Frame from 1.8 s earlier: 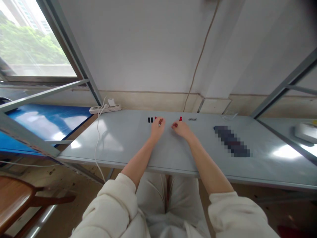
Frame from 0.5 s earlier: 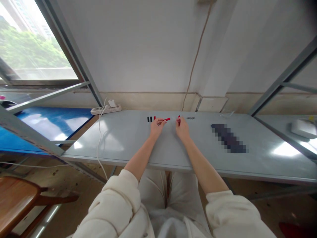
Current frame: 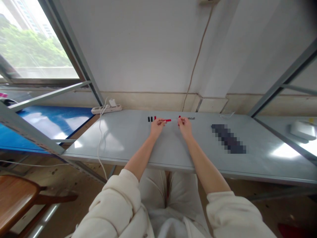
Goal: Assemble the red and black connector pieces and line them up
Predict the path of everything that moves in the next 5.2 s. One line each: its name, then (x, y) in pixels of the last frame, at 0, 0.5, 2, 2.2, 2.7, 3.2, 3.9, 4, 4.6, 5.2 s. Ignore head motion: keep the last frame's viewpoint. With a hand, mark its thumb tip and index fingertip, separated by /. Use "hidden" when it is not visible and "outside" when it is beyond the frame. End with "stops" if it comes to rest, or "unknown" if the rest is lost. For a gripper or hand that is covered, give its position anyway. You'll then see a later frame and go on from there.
small red connector piece: (179, 117) (179, 117) (179, 117) (180, 117) (169, 123) (168, 122) (169, 123) (168, 123) (164, 119) (163, 118)
small red connector piece: (167, 120) (168, 120) (159, 117) stops
left hand: (166, 121)/(165, 121) (167, 120)/(166, 120) (165, 121)/(165, 124) (166, 122)/(166, 125) (168, 125)/(170, 122) (167, 122)/(167, 120) (169, 124)/(170, 122) (169, 125)/(169, 123) (158, 117)/(160, 119) (163, 120)/(165, 123)
right hand: (179, 118)/(179, 120) (171, 122)/(171, 123) (179, 121)/(184, 120) (178, 120)/(180, 119) (169, 124)/(169, 125) (171, 125)/(171, 127) (171, 125)/(169, 125) (169, 125)/(168, 124) (164, 122)/(163, 122) (166, 125)/(168, 123)

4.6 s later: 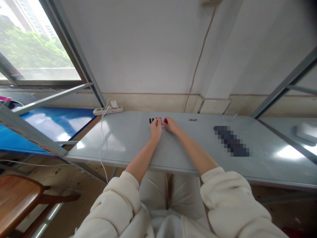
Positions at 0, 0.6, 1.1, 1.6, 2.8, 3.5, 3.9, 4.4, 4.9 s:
small red connector piece: (165, 121) (164, 119) (164, 119) (164, 119) (170, 122) (170, 122) (170, 126) (171, 127) (183, 118)
left hand: (160, 119)/(162, 120) (164, 122)/(166, 124) (167, 126)/(168, 127) (167, 126)/(168, 128) (169, 123)/(168, 122) (168, 121)/(167, 122) (169, 122)/(168, 124) (170, 122)/(169, 126) (170, 127)/(171, 127)
right hand: (165, 123)/(164, 123) (168, 127)/(169, 124) (174, 128)/(172, 129) (174, 128)/(172, 129) (178, 121)/(176, 128) (182, 120)/(181, 127) (172, 125)/(170, 126) (169, 130)/(170, 131) (182, 120)/(182, 120)

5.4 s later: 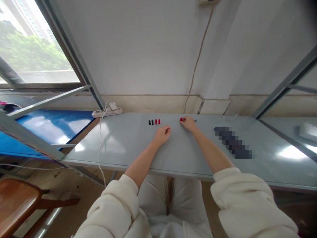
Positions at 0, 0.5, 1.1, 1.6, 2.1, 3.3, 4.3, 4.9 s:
small red connector piece: (159, 122) (159, 122) (159, 122) (163, 122) (167, 123) (168, 124) (169, 127) (170, 129)
left hand: (171, 129)/(172, 131) (171, 130)/(172, 131) (164, 128)/(162, 118) (162, 126)/(159, 117) (165, 123)/(164, 122) (167, 122)/(165, 124) (169, 124)/(168, 126) (169, 125)/(169, 127)
right hand: (181, 122)/(181, 122) (182, 122)/(182, 122) (183, 124)/(186, 118) (169, 127)/(168, 124) (173, 125)/(173, 129) (174, 123)/(175, 123) (171, 126)/(171, 128) (170, 130)/(170, 131)

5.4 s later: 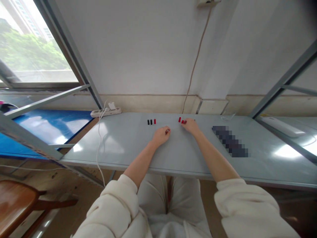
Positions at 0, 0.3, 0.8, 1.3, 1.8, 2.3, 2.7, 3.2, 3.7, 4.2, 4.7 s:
small red connector piece: (155, 122) (155, 122) (155, 122) (155, 122) (155, 122) (159, 122) (162, 122) (171, 126) (171, 125) (164, 122) (167, 127)
left hand: (170, 132)/(170, 131) (170, 132)/(171, 132) (170, 132)/(171, 132) (170, 132)/(171, 131) (164, 129)/(164, 124) (158, 126)/(154, 117) (160, 124)/(161, 121) (168, 125)/(168, 126) (170, 125)/(169, 126) (162, 120)/(162, 123) (166, 122)/(166, 126)
right hand: (182, 124)/(183, 124) (180, 123)/(181, 123) (179, 123)/(181, 124) (182, 124)/(182, 124) (181, 124)/(183, 125) (178, 124)/(180, 127) (171, 127)/(171, 131) (175, 123)/(174, 130) (176, 122)/(175, 130) (176, 122)/(174, 124) (168, 128)/(168, 128)

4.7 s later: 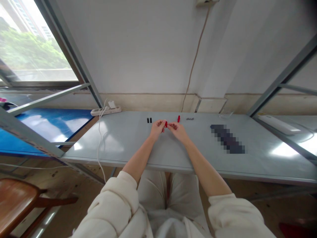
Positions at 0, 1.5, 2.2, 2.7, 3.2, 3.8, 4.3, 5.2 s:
small red connector piece: (166, 124) (179, 122) stops
small black connector piece: (151, 120) (151, 120) (151, 120) (157, 121) (164, 121) (167, 121) (162, 119) (165, 124)
left hand: (166, 121)/(166, 125) (169, 128)/(170, 130) (162, 126)/(161, 120) (155, 124)/(149, 116) (162, 121)/(162, 120) (166, 122)/(165, 121) (161, 118)/(160, 121) (166, 122)/(164, 123)
right hand: (168, 126)/(167, 126) (179, 124)/(180, 125) (182, 125)/(184, 126) (169, 126)/(173, 130) (168, 124)/(169, 125) (171, 120)/(172, 127) (170, 122)/(169, 120) (168, 125)/(168, 124)

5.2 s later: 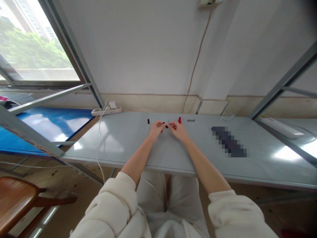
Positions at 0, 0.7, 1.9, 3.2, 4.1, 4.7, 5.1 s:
small black connector piece: (166, 126) (170, 127) (180, 125) (179, 126) hidden hidden hidden
small black connector piece: (149, 122) (149, 122) (149, 122) (150, 120) (165, 122) (162, 121) (162, 121)
left hand: (166, 123)/(164, 124) (165, 123)/(165, 126) (167, 126)/(167, 128) (154, 121)/(148, 119) (167, 124)/(167, 122) (163, 120)/(163, 122) (164, 120)/(162, 124)
right hand: (169, 126)/(169, 125) (169, 130)/(171, 130) (179, 128)/(180, 129) (183, 129)/(186, 130) (170, 123)/(170, 128) (171, 124)/(169, 122) (168, 126)/(167, 124)

